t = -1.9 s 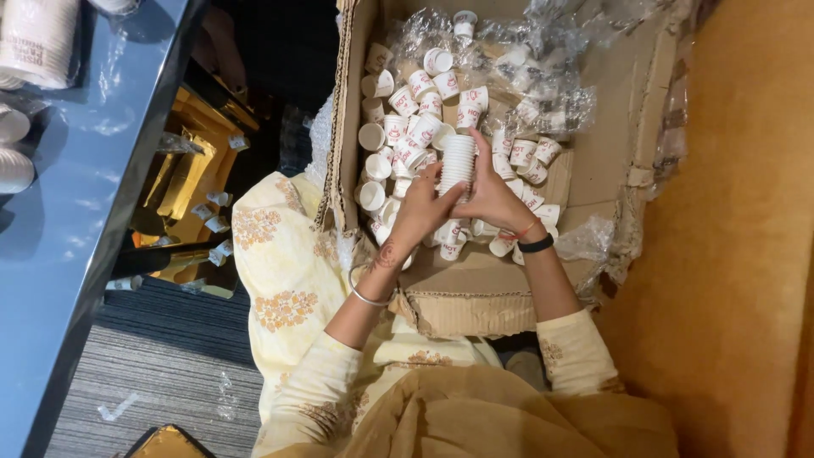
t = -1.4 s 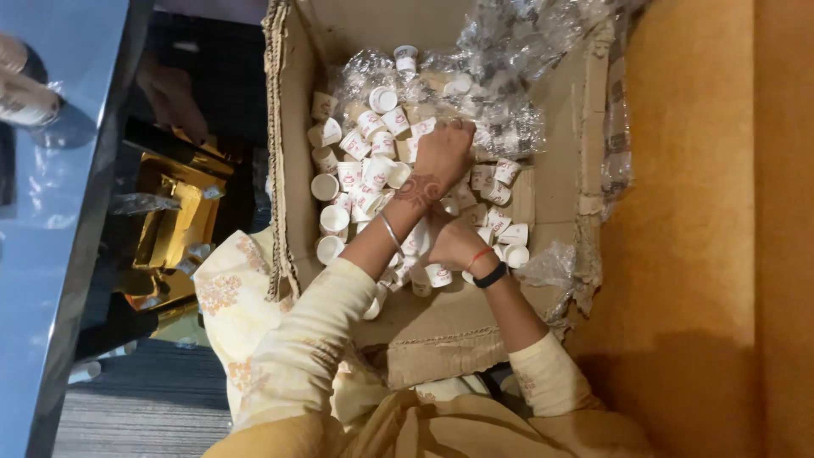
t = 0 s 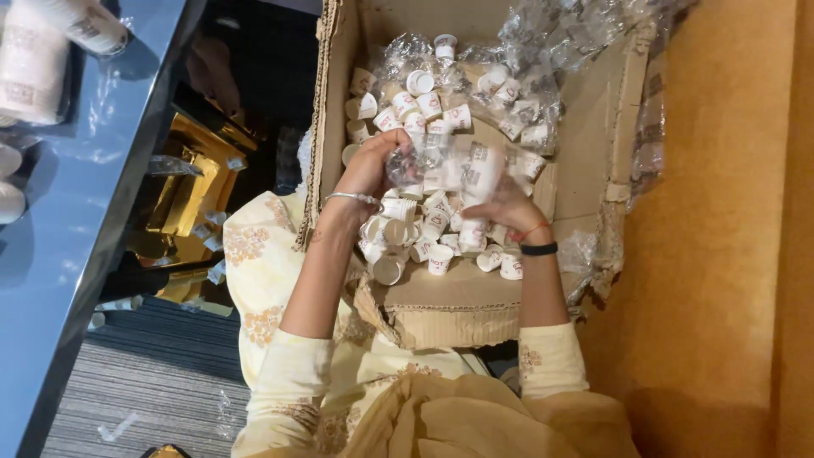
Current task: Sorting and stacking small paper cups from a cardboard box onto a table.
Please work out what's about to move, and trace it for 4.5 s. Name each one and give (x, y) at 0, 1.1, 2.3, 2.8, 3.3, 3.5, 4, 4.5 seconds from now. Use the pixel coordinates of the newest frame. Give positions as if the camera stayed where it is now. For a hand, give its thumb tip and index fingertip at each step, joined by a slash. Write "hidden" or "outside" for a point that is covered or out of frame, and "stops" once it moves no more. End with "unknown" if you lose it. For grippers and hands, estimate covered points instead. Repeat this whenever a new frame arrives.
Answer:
tall stack of small white paper cups: (481, 178) (516, 171) (508, 162) (521, 169) (518, 179) (519, 181) (512, 183) (464, 207)
clear plastic sleeve: (432, 160) (394, 183) hidden hidden hidden hidden hidden hidden
left hand: (404, 145)/(411, 153) (456, 218)/(447, 206) (424, 190)/(423, 190) (424, 203)/(429, 199) (438, 197)/(435, 214) (435, 209)/(442, 214) (436, 231)/(457, 200) (440, 229)/(455, 187)
right hand: (469, 208)/(482, 167) (500, 178)/(553, 145) (504, 171)/(548, 133) (513, 195)/(560, 125) (508, 204)/(565, 140) (509, 204)/(566, 144) (477, 210)/(586, 164) (462, 229)/(479, 210)

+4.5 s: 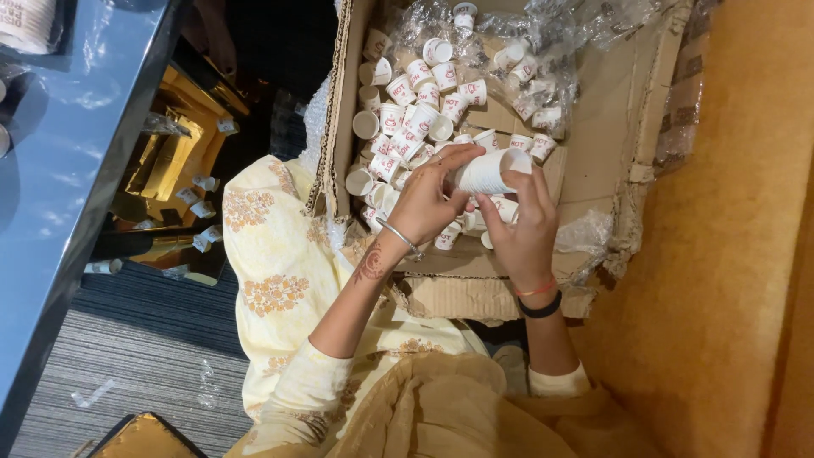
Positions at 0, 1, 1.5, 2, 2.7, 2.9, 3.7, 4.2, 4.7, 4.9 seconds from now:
tall stack of small white paper cups: (490, 173) (476, 198) (474, 201) (468, 198) (32, 260) outside hidden hidden hidden hidden
left hand: (462, 196)/(482, 151) (489, 225)/(483, 158) (485, 218)/(488, 161) (484, 210)/(480, 147) outside/(22, 212) outside (363, 193)/(378, 177) (433, 260)/(426, 242) (438, 252)/(429, 234) (433, 250)/(428, 236)
right hand: (484, 197)/(505, 177) (498, 179)/(502, 171) (485, 199)/(503, 159) (485, 201)/(530, 153) (493, 194)/(527, 160) (487, 190)/(513, 162) (519, 156)/(537, 126) (526, 97)/(520, 77) (532, 100)/(538, 69) (539, 117)/(544, 94)

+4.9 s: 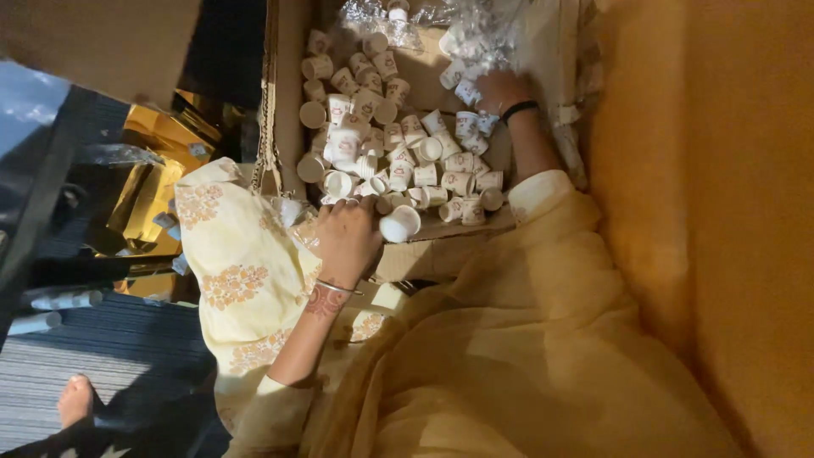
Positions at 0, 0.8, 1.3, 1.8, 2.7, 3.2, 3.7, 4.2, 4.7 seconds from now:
left hand: (383, 220)/(375, 208) (336, 167)/(283, 144) (333, 173)/(286, 134) (333, 166)/(285, 127) (328, 157)/(287, 127) (330, 160)/(291, 129) (315, 159)/(283, 124) (339, 167)/(314, 131) (345, 164)/(325, 125)
right hand: (478, 106)/(478, 86) (488, 79)/(499, 74) (493, 136)/(504, 128) (518, 169)/(529, 160) (537, 177)/(546, 167) (530, 87)/(538, 80) (527, 117)/(527, 108) (419, 306)/(416, 297) (405, 280)/(411, 263)

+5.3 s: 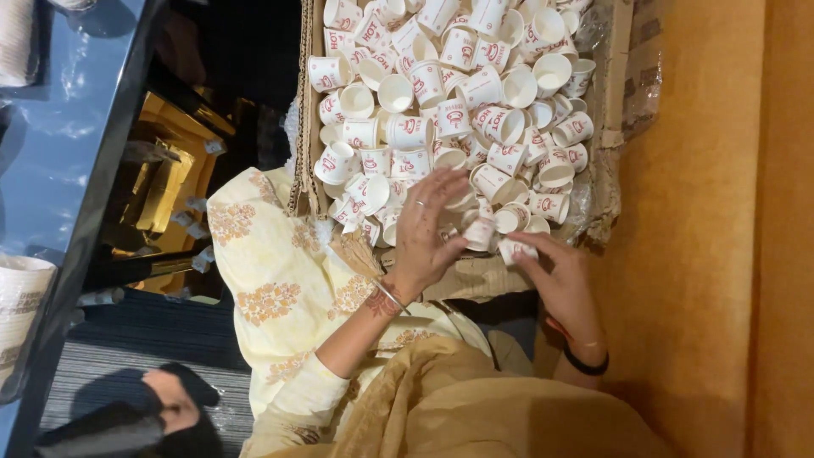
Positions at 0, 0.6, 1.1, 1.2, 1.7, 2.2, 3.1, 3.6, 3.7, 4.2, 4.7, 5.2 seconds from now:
stack of white paper cups with red print: hidden hidden (442, 137) (438, 143) (456, 149) (446, 147) (448, 158) (449, 159) (450, 164) (452, 162) (452, 164) (466, 173)
white paper cup with red print: (516, 251) (491, 94) hidden hidden hidden hidden hidden hidden hidden hidden hidden hidden
white paper cup with red print: hidden hidden (511, 101) (498, 118) (469, 147) hidden hidden hidden hidden hidden hidden hidden
short stack of nested paper cups: hidden hidden (454, 59) (454, 59) (454, 59) (454, 59) (463, 64) (505, 106) (504, 139) hidden hidden hidden
nested paper cups with HOT print: hidden hidden hidden hidden hidden hidden hidden hidden hidden hidden (468, 225) (521, 159)
left hand: (471, 234)/(461, 176) (415, 152)/(393, 128) (454, 155)/(430, 121) (452, 163)/(434, 127) (463, 172)/(449, 134) (458, 165)/(433, 129) (472, 167)/(450, 123) (476, 178)/(442, 111) (478, 182)/(448, 113) (476, 179)/(454, 132) (474, 175)/(451, 129) (486, 188)/(472, 137)
right hand: (511, 263)/(504, 246) (476, 122)/(473, 90) (498, 111)/(524, 71) (494, 122)/(529, 81) (488, 120)/(476, 92) (488, 167)/(493, 153) (481, 57)/(479, 45) (516, 103)/(500, 89) (519, 132)/(500, 122) (490, 162)/(507, 111) (454, 230)/(462, 189) (526, 180)/(520, 165)

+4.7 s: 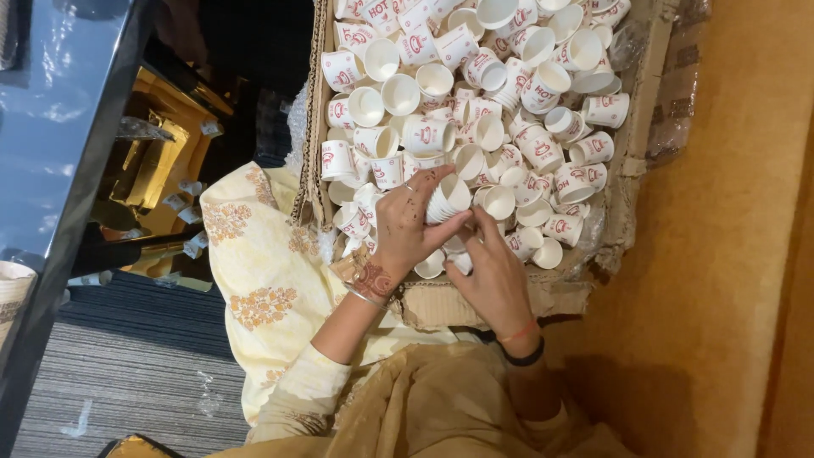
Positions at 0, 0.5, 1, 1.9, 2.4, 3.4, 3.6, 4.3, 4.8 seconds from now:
stack of white paper cups with red print: (446, 200) (460, 211) (467, 224) (464, 214) (465, 215) (473, 219) (470, 220) (479, 227) (470, 214)
nested paper cups with HOT print: (459, 261) (519, 200) (544, 224) hidden hidden hidden hidden hidden hidden
white paper cup with red print: hidden hidden hidden hidden hidden (512, 87) (532, 99) hidden hidden
left hand: (469, 212)/(448, 165) (480, 226)/(468, 176) (489, 241)/(488, 191) (488, 232)/(470, 188) (485, 231)/(473, 186) (486, 237)/(482, 184) (484, 238)/(480, 184) (484, 247)/(482, 194) (477, 238)/(468, 184)
right hand: (445, 263)/(456, 222) (522, 223)/(517, 206) (531, 219)/(542, 200) (537, 104)/(553, 68) (548, 109)/(554, 92) (520, 117)/(513, 78) (541, 111)/(527, 81) (512, 209)/(504, 152) (494, 181)/(499, 153)

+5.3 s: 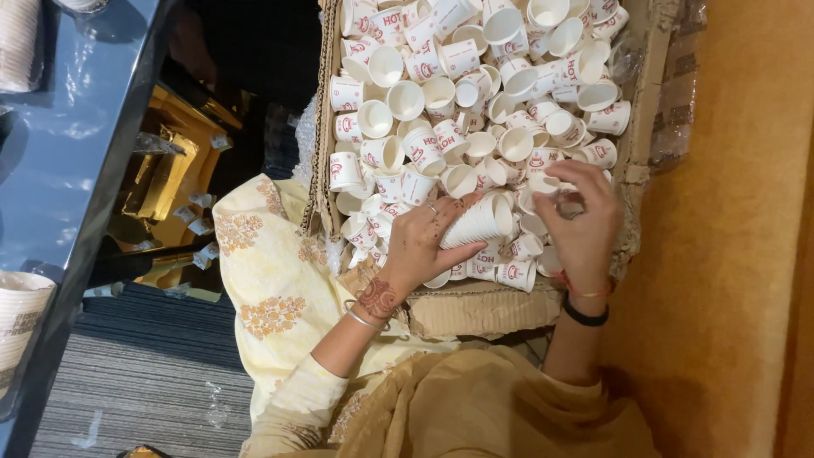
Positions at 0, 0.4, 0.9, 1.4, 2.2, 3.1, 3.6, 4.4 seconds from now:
stack of white paper cups with red print: (478, 221) (480, 225) (481, 223) (469, 228) (470, 220) (503, 207) (576, 216) (570, 232)
white paper cup with red print: (547, 186) (527, 215) (567, 219) hidden hidden hidden hidden hidden
left hand: (483, 244)/(477, 190) (487, 249)/(485, 198) (487, 247)/(484, 195) (481, 245)/(474, 195) (480, 244)/(463, 195) (465, 217)/(492, 173) (590, 228)/(582, 155) (637, 128)/(655, 109)
right hand: (534, 198)/(544, 173) (548, 209)/(552, 183) (544, 227)/(568, 191) (482, 208)/(481, 162) (489, 168)/(476, 138) (467, 259)/(550, 168) (546, 255)/(613, 178) (552, 261)/(619, 193)

